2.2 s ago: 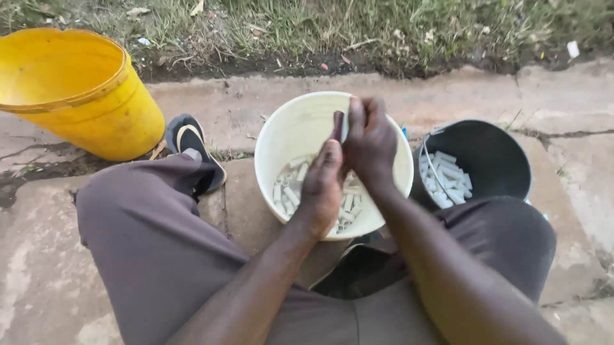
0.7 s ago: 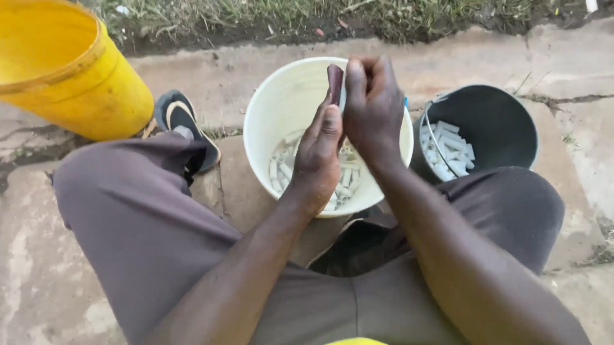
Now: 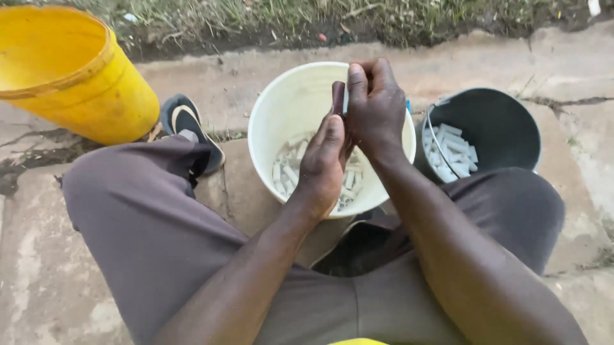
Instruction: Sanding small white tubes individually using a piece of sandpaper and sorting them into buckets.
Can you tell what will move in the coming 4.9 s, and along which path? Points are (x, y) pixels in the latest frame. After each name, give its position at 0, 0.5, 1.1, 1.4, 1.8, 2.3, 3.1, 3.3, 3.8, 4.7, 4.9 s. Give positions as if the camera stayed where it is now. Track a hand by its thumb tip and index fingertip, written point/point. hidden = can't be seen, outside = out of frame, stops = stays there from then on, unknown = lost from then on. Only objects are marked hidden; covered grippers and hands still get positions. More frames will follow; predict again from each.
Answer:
dark maroon sandpaper: (338, 100) (358, 92) (347, 96) (333, 94) (341, 110) (340, 98) (337, 112) (327, 103) (330, 94) (320, 96) (312, 89)
small white tube: (346, 101) (386, 81) (373, 100) (337, 122) (354, 100) (370, 82) (359, 90) (347, 103) (365, 96) (353, 96) (335, 109)
left hand: (338, 111)/(346, 84) (344, 113)/(360, 87) (337, 113)/(352, 91) (320, 108)/(340, 85) (330, 112)/(347, 92) (332, 106)/(345, 86) (326, 108)/(344, 85) (314, 108)/(332, 84) (314, 93)/(335, 71) (304, 92)/(328, 79) (289, 85)/(318, 69)
right hand: (354, 67)/(354, 72) (395, 58)/(384, 53) (387, 77)/(380, 68) (341, 98)/(341, 93) (349, 67)/(360, 77) (378, 57)/(378, 58) (351, 78)/(360, 80) (342, 97)/(352, 96) (356, 88)/(358, 86) (343, 102)/(351, 77) (326, 115)/(328, 95)

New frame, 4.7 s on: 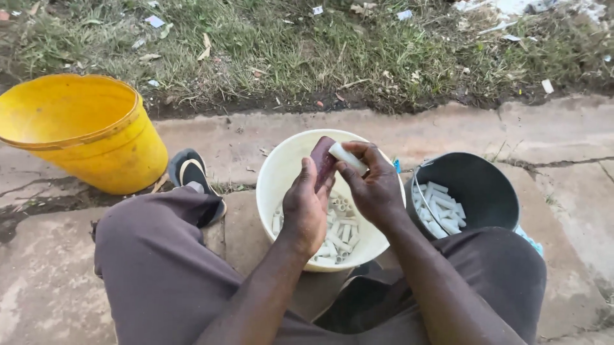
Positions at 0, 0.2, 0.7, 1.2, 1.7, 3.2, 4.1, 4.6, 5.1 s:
dark maroon sandpaper: (321, 159) (315, 153) (320, 153) (321, 156) (330, 170) (309, 150) (327, 133) (320, 130) (298, 126)
small white tube: (348, 159) (333, 169) (336, 164) (341, 157) (351, 152) hidden hidden hidden hidden
left hand: (309, 156)/(327, 145) (297, 150)/(320, 137) (306, 157)/(322, 138) (309, 153)/(324, 133) (312, 160)/(339, 157) (309, 149)/(309, 166) (315, 130)/(321, 146) (323, 127)/(311, 146) (301, 119)/(300, 141)
right hand: (340, 164)/(346, 144) (326, 174)/(327, 157) (344, 156)/(337, 152) (348, 151)/(346, 161) (344, 143)/(352, 141) (311, 209)/(308, 205) (336, 191)/(331, 189) (407, 155)/(408, 146) (316, 208)/(314, 210)

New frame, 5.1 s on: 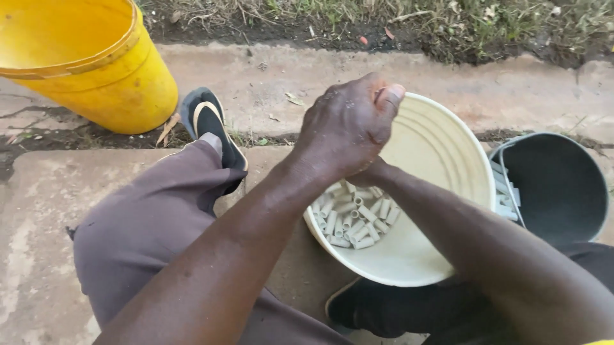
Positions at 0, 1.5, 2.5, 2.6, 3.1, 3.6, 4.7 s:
dark maroon sandpaper: (382, 93) (382, 84) (397, 130) (402, 121) (415, 132) (394, 147) (396, 154)
small white tube: hidden hidden (425, 123) (407, 130) (413, 135) (394, 149) (405, 154)
left hand: (393, 85)/(378, 114) (378, 83)/(379, 108) (390, 123)/(389, 127) (394, 129)/(392, 123) (420, 135)/(419, 123) (395, 142)/(411, 118) (375, 138)/(406, 109)
right hand: (354, 179)/(350, 180) (310, 172)/(315, 171) (432, 127)/(439, 129) (405, 140)/(417, 141) (419, 138)/(419, 98) (387, 140)/(390, 121) (417, 132)/(411, 125)

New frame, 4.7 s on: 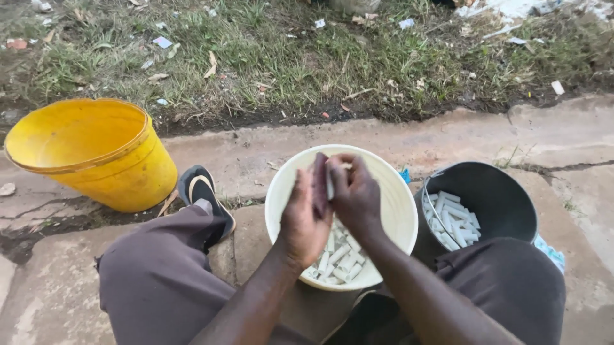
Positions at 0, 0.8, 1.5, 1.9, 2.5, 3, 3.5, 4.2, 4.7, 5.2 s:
dark maroon sandpaper: (319, 182) (315, 175) (323, 177) (326, 188) (325, 176) (331, 177) (321, 179) (332, 177) (333, 166) (333, 180)
small white tube: (330, 182) (335, 182) (334, 196) (345, 174) hidden hidden hidden (354, 182) (346, 183) (337, 185)
left hand: (298, 171)/(324, 152) (317, 175)/(319, 161) (307, 181)/(341, 177) (323, 184)/(338, 175) (312, 183)/(329, 169) (307, 178)/(348, 177) (303, 184)/(326, 171) (331, 183)/(333, 160) (324, 187)/(322, 166) (335, 188)/(337, 168)
right hand: (332, 165)/(331, 163) (328, 179)/(327, 175) (342, 162)/(344, 161) (336, 166)/(337, 166) (328, 193)/(333, 188) (321, 192)/(324, 195) (345, 184)/(350, 183) (366, 163)/(345, 164) (340, 178)/(339, 172) (345, 172)/(346, 179)

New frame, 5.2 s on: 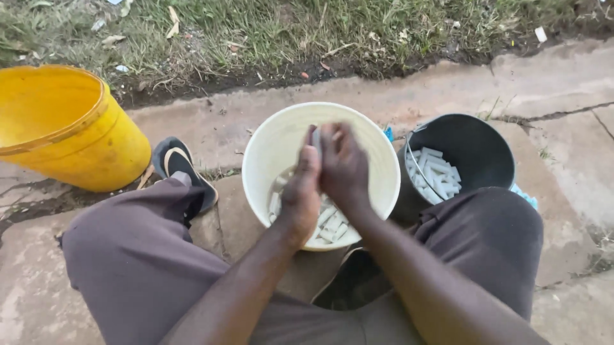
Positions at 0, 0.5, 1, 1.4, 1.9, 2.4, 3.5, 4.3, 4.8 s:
dark maroon sandpaper: (311, 137) (309, 141) (321, 144) (312, 140) (311, 136) (315, 132) (312, 140) (313, 143) (308, 134)
small white tube: (317, 143) (325, 139) (333, 135) (323, 151) (308, 176) (307, 181) (320, 150) (323, 139) (322, 147)
left hand: (314, 145)/(315, 125) (296, 146)/(315, 131) (312, 147)/(321, 127) (315, 142)/(315, 125) (300, 144)/(312, 125) (296, 146)/(316, 128) (306, 148)/(311, 128) (313, 154)/(316, 128) (307, 144)/(307, 116)
right hand: (324, 128)/(326, 136) (319, 142)/(328, 145) (342, 108)/(335, 113) (325, 129)/(326, 132) (324, 137)/(333, 134) (307, 145)/(311, 151) (324, 132)/(335, 132) (329, 115)/(337, 117) (322, 130)/(328, 128)

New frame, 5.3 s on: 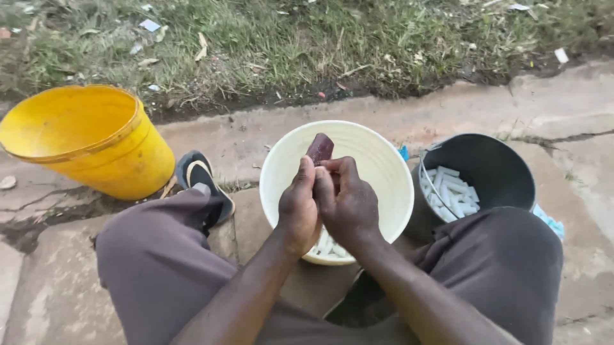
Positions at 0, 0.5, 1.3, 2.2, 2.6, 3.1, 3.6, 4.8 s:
dark maroon sandpaper: (319, 150) (322, 147) (315, 150) (313, 147) (320, 148) (315, 147) (305, 145) (311, 145)
small white tube: (320, 171) (325, 169) (331, 166) (329, 157) (332, 162) (336, 158) (318, 180) (330, 153)
left hand: (304, 156)/(322, 140) (310, 163)/(327, 146) (296, 148)/(322, 135) (300, 151)/(321, 136) (303, 153)/(327, 139) (299, 152)/(320, 138) (289, 149)/(309, 130) (300, 150)/(317, 132)
right hand: (319, 173)/(325, 170) (322, 170)/(320, 161) (328, 156)/(347, 150) (319, 149)/(329, 150) (325, 158)/(337, 153) (332, 152)/(334, 147) (307, 173)/(315, 167) (322, 159)/(332, 143)

